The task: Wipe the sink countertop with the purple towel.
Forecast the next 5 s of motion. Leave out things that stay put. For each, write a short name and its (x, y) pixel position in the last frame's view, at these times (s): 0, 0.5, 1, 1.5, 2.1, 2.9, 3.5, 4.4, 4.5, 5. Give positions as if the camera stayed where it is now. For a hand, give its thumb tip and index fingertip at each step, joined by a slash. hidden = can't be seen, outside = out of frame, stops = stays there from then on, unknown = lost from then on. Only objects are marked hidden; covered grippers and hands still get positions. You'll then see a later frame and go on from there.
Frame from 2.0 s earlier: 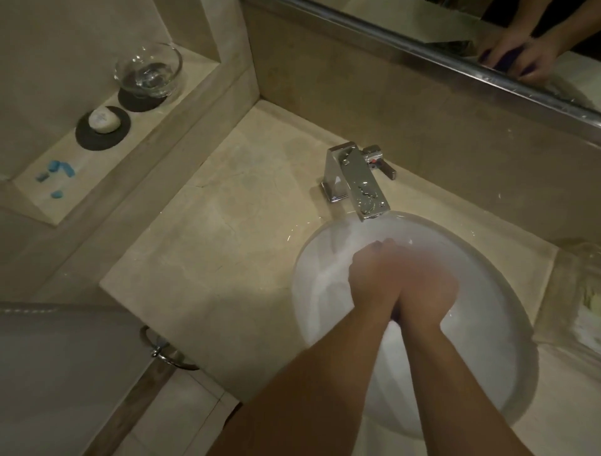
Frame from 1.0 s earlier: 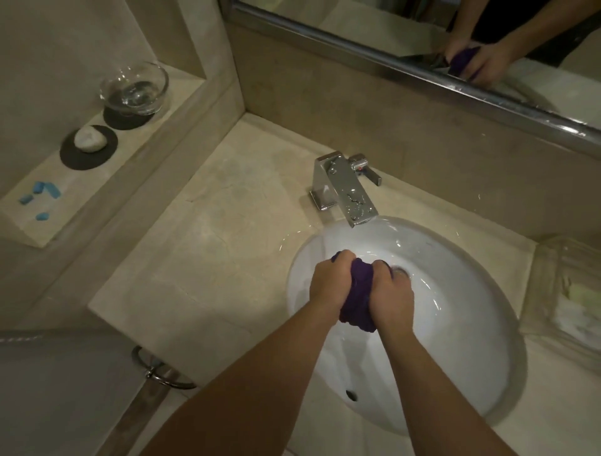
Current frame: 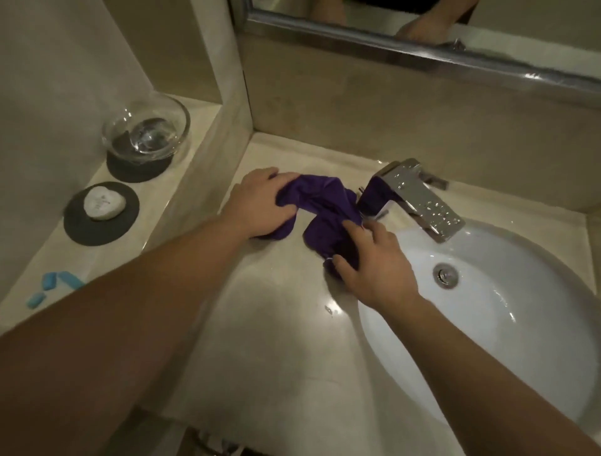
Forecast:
purple towel: (324, 209) (307, 220) (277, 314) (266, 395) (273, 379) (306, 270) (277, 285) (279, 333) (279, 343) (274, 378)
left hand: (296, 206)/(297, 178) (264, 241)/(278, 213) (226, 343)/(240, 306) (246, 423)/(248, 377) (242, 382)/(239, 339) (236, 251)/(253, 239) (260, 267)/(254, 265) (220, 301)/(230, 282) (220, 311)/(221, 304) (209, 343)/(204, 343)
right hand: (337, 254)/(347, 219) (317, 259)/(319, 219) (290, 369)/(296, 309) outside/(271, 387) (275, 422)/(281, 364) (352, 272)/(342, 247) (293, 277)/(317, 271) (300, 339)/(331, 301) (296, 349)/(329, 308) (290, 384)/(317, 342)

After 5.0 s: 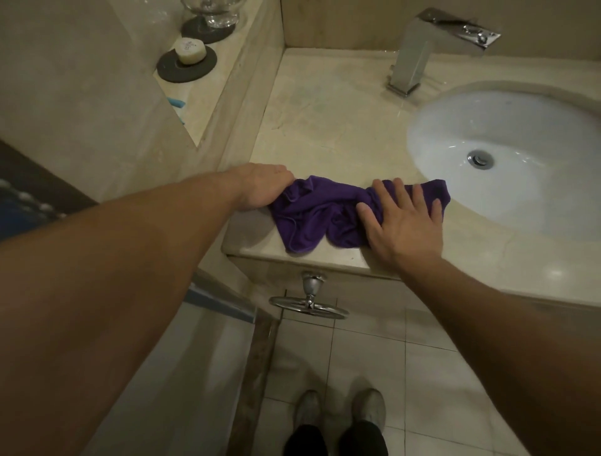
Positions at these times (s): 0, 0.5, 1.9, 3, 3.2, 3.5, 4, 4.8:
purple towel: (346, 211) (341, 238) (392, 228) (600, 53) (590, 35) (558, 60) (568, 63) (516, 69)
left hand: (284, 181)/(277, 193) (267, 231)/(292, 212) (361, 211)/(367, 199) (594, 67)/(571, 57) (555, 32)/(549, 13) (555, 86)/(529, 47) (561, 77)/(545, 45) (509, 63)/(501, 51)
right hand: (363, 203)/(379, 179) (356, 241)/(377, 204) (382, 223)/(392, 200) outside outside (576, 68)/(587, 44) (573, 74)/outside (526, 75)/(531, 57)

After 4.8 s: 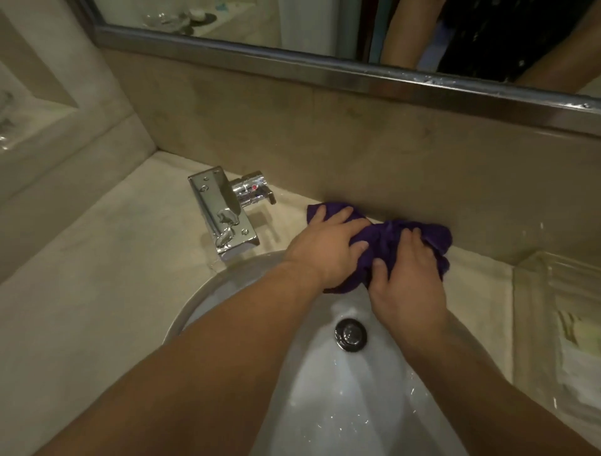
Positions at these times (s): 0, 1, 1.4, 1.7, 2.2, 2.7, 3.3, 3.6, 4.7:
purple towel: (379, 246) (292, 257) (247, 272) (232, 279) (256, 327) (298, 239) (290, 228) (289, 225) (286, 216)
left hand: (364, 239)/(369, 217) (275, 275)/(278, 243) (233, 289)/(237, 259) (220, 290)/(225, 275) (238, 295)/(237, 285) (215, 262)/(225, 268) (215, 212)/(230, 189) (231, 202)/(247, 166) (237, 187)/(222, 184)
right hand: (382, 261)/(408, 234) (300, 276)/(292, 248) (257, 289)/(245, 261) (243, 294)/(230, 261) (216, 296)/(235, 265) (307, 229)/(311, 179) (293, 213)/(255, 189) (289, 209)/(252, 187) (311, 224)/(312, 203)

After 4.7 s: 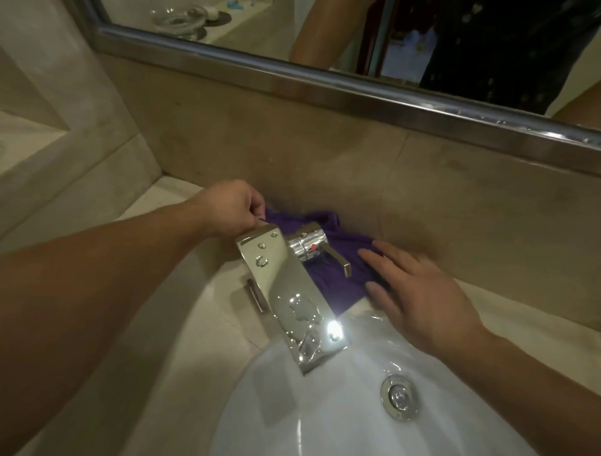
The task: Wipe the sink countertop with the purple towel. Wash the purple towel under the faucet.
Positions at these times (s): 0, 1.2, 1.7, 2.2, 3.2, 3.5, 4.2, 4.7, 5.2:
purple towel: (333, 267) (222, 339) (327, 443) (333, 420) (334, 421) (332, 409) (335, 391) (322, 373) (320, 365)
left hand: (269, 227)/(253, 226) (183, 391)/(182, 397) outside (283, 389)/(289, 363) (305, 393)/(299, 376) (291, 380)/(281, 373) (325, 399)/(314, 375) (322, 379)/(307, 378) (315, 375)/(306, 386)
right hand: (370, 283)/(364, 252) (393, 328)/(391, 294) (335, 435)/(328, 418) (362, 365)/(358, 375) (338, 442)/(339, 397) (366, 421)/(360, 367) (336, 380)/(326, 348) (329, 361)/(332, 366) (331, 365)/(330, 362)

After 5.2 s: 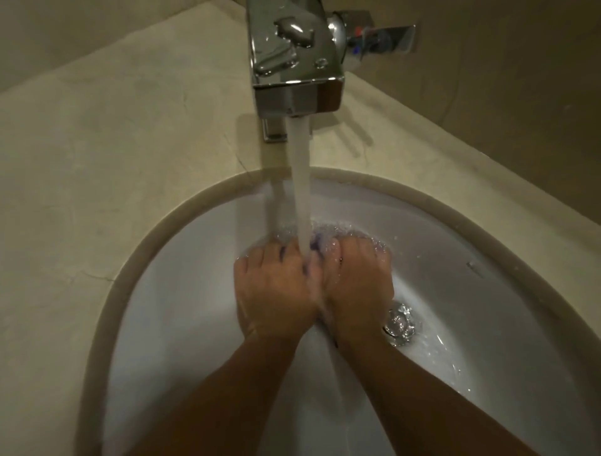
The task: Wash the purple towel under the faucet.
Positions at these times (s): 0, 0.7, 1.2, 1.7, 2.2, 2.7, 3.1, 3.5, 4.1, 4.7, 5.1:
purple towel: (316, 249) (321, 275) (319, 250) (320, 306) (323, 273) (314, 333) (321, 325) (314, 318) (305, 318) (313, 329) (322, 320)
left hand: (307, 257)/(294, 268) (283, 252)/(281, 236) (306, 247)/(297, 260) (314, 239)/(305, 251) (287, 239)/(279, 248) (305, 253)/(307, 265) (311, 235)/(300, 258) (318, 232)/(303, 246) (298, 233)/(295, 242) (309, 242)/(302, 268) (315, 228)/(303, 244)
right hand: (327, 247)/(327, 249) (349, 254)/(354, 243) (332, 237)/(320, 250) (329, 245)/(323, 252) (366, 224)/(343, 246) (320, 252)/(307, 254) (327, 235)/(325, 254) (325, 228)/(313, 250) (317, 243)/(324, 225) (306, 246)/(312, 265) (310, 241)/(312, 259)

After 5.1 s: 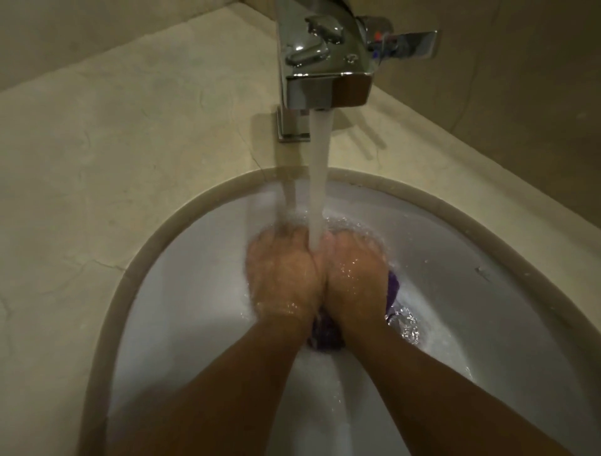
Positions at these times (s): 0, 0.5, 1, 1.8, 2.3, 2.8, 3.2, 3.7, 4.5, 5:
purple towel: (327, 322) (303, 287) (321, 304) (327, 324) (321, 274) (322, 275) (316, 322) (320, 316) (325, 291) (313, 331)
left hand: (324, 229)/(310, 244) (263, 176)/(285, 209) (304, 256)/(308, 246) (322, 241)/(305, 253) (277, 179)/(291, 217) (306, 244)/(297, 232) (311, 244)/(307, 262) (323, 235)/(309, 250) (303, 242)/(295, 226) (300, 248)/(305, 270)
right hand: (317, 242)/(318, 261) (338, 175)/(305, 201) (330, 259)/(334, 240) (334, 232)/(330, 252) (354, 176)/(329, 210) (332, 266)/(340, 229) (334, 247)/(320, 249) (338, 245)/(325, 255) (333, 246)/(339, 208) (327, 241)/(324, 262)

